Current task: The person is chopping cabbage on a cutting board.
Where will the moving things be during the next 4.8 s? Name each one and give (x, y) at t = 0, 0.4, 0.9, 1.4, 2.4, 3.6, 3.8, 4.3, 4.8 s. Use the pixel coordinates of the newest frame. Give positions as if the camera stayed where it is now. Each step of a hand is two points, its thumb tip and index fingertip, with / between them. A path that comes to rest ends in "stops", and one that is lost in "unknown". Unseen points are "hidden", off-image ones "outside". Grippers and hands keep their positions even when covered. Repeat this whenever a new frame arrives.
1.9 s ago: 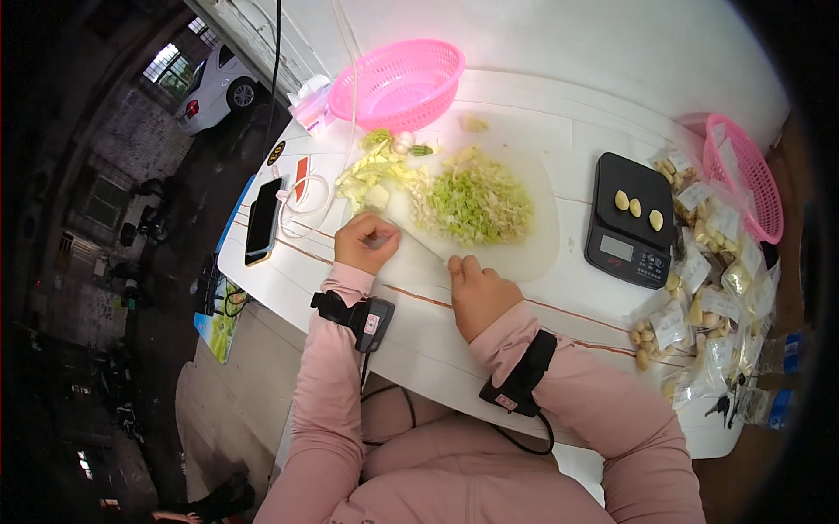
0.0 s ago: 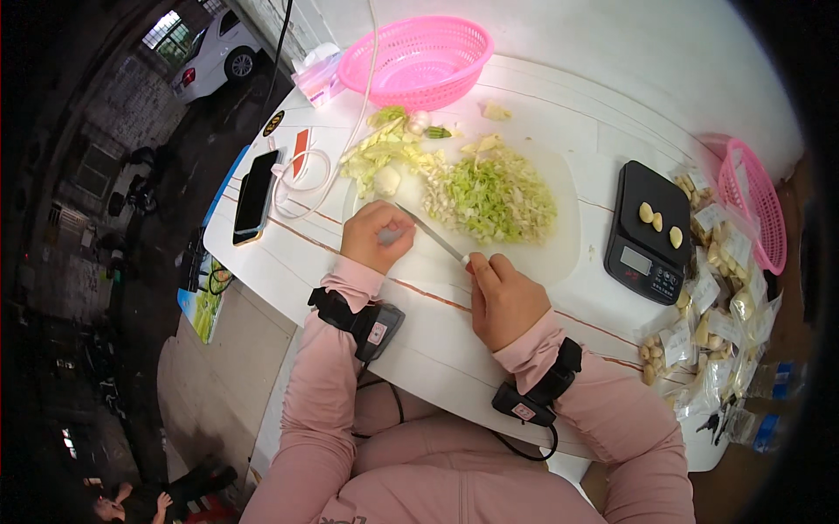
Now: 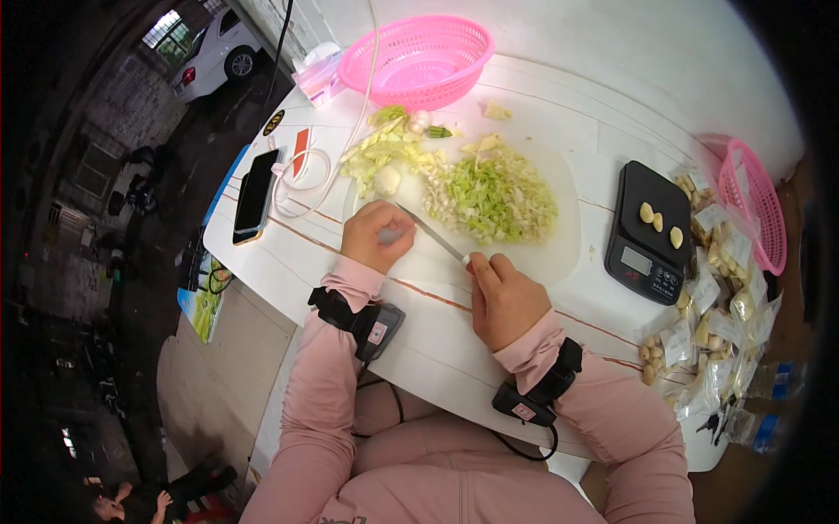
small knife with red handle: (454, 253) (459, 251) (454, 255) (464, 247) (463, 249) (466, 236) (465, 228) stops
pale cabbage chunk: (387, 181) (387, 181) (387, 181) (387, 181) (387, 181) (403, 199) (399, 201) (399, 204) (408, 212)
left hand: (409, 230)/(406, 226) (408, 232)/(404, 228) (407, 232)/(405, 228) (408, 231)/(403, 228) (386, 209)/(378, 171) (402, 211)/(392, 187) (404, 214)/(395, 188) (410, 221)/(394, 186) (403, 226)/(400, 212)
right hand: (480, 283)/(476, 265) (481, 280)/(476, 262) (477, 282)/(476, 267) (481, 276)/(481, 255) (483, 278)/(482, 258) (488, 274)/(484, 245) (492, 275)/(485, 233) (490, 280)/(478, 231) (490, 279)/(478, 230)

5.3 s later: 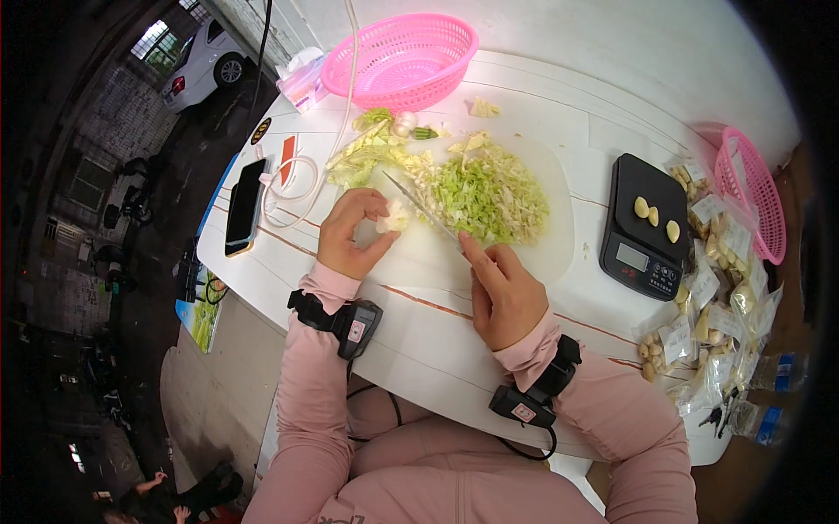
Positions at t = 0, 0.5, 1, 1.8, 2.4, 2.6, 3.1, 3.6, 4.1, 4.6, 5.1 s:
small knife with red handle: (448, 232) (445, 232) (439, 245) (435, 248) (448, 246) (447, 242) (438, 245) (435, 246) (433, 248) (435, 251) (444, 246)
right hand: (480, 282)/(465, 233) (482, 277)/(461, 236) (474, 293)/(452, 245) (472, 298)/(450, 251) (479, 294)/(463, 249) (483, 285)/(460, 243) (481, 289)/(449, 247) (475, 296)/(448, 249) (470, 299)/(450, 252) (473, 301)/(451, 253) (478, 294)/(461, 251)

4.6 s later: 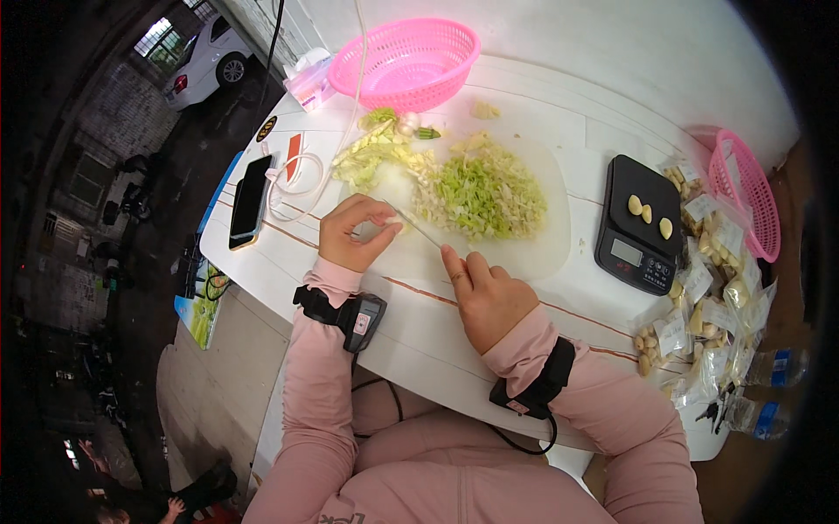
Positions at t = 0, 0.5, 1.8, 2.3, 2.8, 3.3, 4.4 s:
small knife with red handle: (437, 245) (445, 241) (471, 205) (470, 210) (453, 226) stops
white garlic clove: (408, 127) (408, 127) hidden (378, 191) (403, 212) (403, 211) (408, 216)
left hand: (394, 227)/(390, 215) (395, 227)/(388, 218) (411, 179)/(403, 166) (398, 190)/(393, 190) (406, 220)/(398, 214) (406, 215)/(398, 219) (410, 217)/(399, 223)
right hand: (472, 294)/(452, 246) (477, 287)/(462, 246) (494, 249)/(491, 211) (496, 253)/(490, 216) (487, 272)/(465, 227) (489, 271)/(464, 228) (478, 273)/(464, 233)

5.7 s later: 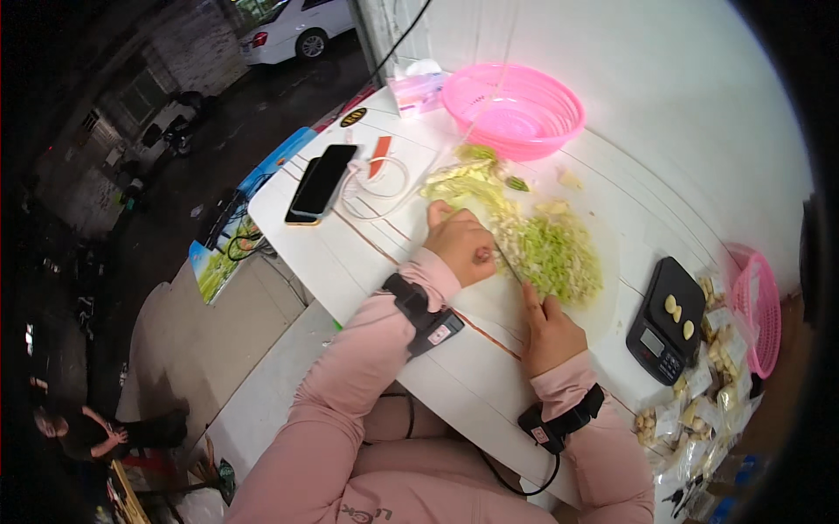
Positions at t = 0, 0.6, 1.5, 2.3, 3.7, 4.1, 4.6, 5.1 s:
small knife with red handle: (518, 278) (516, 277) (533, 269) (535, 278) (525, 277) (522, 275) (514, 280) (515, 279)
left hand: (484, 257)/(480, 258) (488, 258)/(479, 258) (503, 253)/(500, 249) (503, 249)/(494, 249) (487, 248)/(486, 246) stops
right hand: (534, 329)/(528, 284) (536, 326)/(527, 281) (547, 308)/(542, 273) (551, 317)/(542, 273) (539, 317)/(537, 283) (533, 319)/(535, 281) (527, 330)/(526, 286) (530, 325)/(524, 288)

